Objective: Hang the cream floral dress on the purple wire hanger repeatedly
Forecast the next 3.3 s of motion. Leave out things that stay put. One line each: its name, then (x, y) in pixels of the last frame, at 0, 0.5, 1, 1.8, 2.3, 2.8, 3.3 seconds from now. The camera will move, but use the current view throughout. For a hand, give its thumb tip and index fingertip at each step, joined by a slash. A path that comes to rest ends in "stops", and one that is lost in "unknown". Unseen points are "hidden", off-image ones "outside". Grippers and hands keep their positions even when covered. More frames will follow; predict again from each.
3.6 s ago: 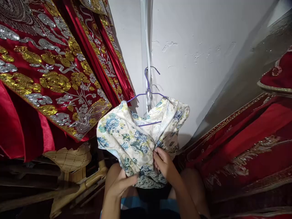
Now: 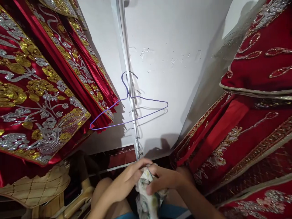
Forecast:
cream floral dress: (149, 193) (129, 160) (131, 150) (136, 149) (133, 156) (136, 153) (135, 146)
left hand: (146, 173)/(153, 172) (98, 155)/(102, 151) (102, 135)/(105, 138) (102, 120)/(102, 113) (97, 117)/(94, 118) (99, 117)/(99, 121) (99, 116)/(99, 120)
right hand: (145, 190)/(149, 186) (150, 121)/(144, 111) (156, 120)/(157, 122) (163, 121)/(168, 101) (166, 119)/(165, 121) (167, 115)/(168, 105) (165, 116)/(166, 116)

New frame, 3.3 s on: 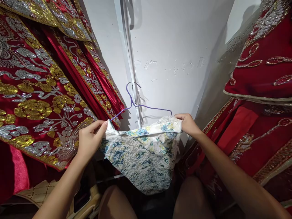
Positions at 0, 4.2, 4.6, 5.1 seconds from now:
cream floral dress: (141, 153) (135, 150) (134, 147) (134, 152)
left hand: (108, 124)/(109, 128) (130, 175)/(133, 161) (136, 166)/(134, 160) (113, 177)/(106, 176)
right hand: (171, 123)/(172, 122) (152, 167)/(152, 170) (146, 170)/(149, 177) (145, 174)/(149, 181)

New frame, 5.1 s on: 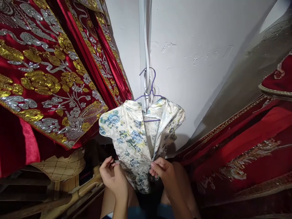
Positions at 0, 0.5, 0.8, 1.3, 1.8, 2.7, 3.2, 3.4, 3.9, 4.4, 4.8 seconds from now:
cream floral dress: (139, 141) (150, 134) (145, 135) (147, 139) (142, 136) (162, 184) (146, 176) (148, 155) (141, 150) (147, 144) (156, 147)
purple wire hanger: (150, 97) (150, 97) (150, 97) (150, 97) (150, 97) (150, 97) (150, 97) (150, 97) (150, 97) (160, 98) (157, 95)
left hand: (118, 161)/(111, 159) (152, 165)/(152, 169) (152, 174)/(158, 174) (152, 114)/(154, 112) (95, 123)/(97, 117) (166, 168)/(166, 154) (136, 175)/(126, 184) (127, 163)/(124, 168) (105, 142)/(104, 144) (132, 114)/(136, 111) (128, 109)/(133, 110)
right hand: (149, 163)/(152, 169) (159, 147)/(159, 149) (162, 111)/(160, 112) (155, 114)/(157, 120) (153, 150)/(156, 158) (165, 166)/(157, 182) (165, 169)/(167, 166) (159, 121)/(155, 112) (168, 121)/(171, 125) (168, 127)/(169, 130) (188, 117)/(200, 104)

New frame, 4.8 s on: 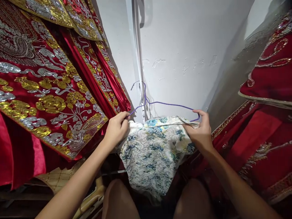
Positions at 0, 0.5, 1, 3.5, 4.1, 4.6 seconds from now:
cream floral dress: (153, 155) (166, 152) (153, 148) (133, 149) (135, 147) (144, 142)
purple wire hanger: (151, 105) (149, 107) (146, 107) (137, 110) stops
left hand: (126, 120)/(131, 120) (119, 120)/(117, 127) (111, 134)/(113, 137) (137, 179)/(136, 169) (131, 168)/(128, 169) (150, 180)/(152, 181)

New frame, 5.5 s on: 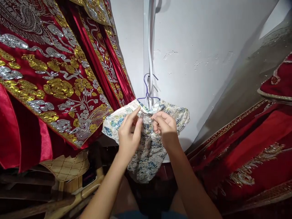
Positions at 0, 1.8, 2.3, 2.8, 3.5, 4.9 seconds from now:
cream floral dress: (147, 135) (156, 180) (158, 180) (154, 182) (154, 163) (148, 144)
purple wire hanger: (148, 98) (148, 98) (148, 98) (148, 98) (148, 98) (153, 100)
left hand: (143, 123)/(142, 113) (203, 208)/(201, 202) (149, 159)/(155, 142) (163, 153)/(177, 152) (126, 157)/(127, 160) (119, 110)/(123, 109)

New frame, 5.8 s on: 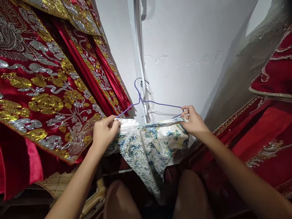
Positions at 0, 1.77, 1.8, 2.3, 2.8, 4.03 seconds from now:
cream floral dress: (150, 147) (131, 190) (131, 192) (142, 183) (157, 155) (146, 153)
purple wire hanger: (144, 105) (104, 148) (103, 150) (117, 152) (162, 104) (149, 105)
right hand: (180, 122)/(178, 112) (162, 157)/(153, 140) (162, 152)/(155, 137) (182, 155)/(185, 167) (213, 123)/(207, 123) (159, 168)/(164, 184)

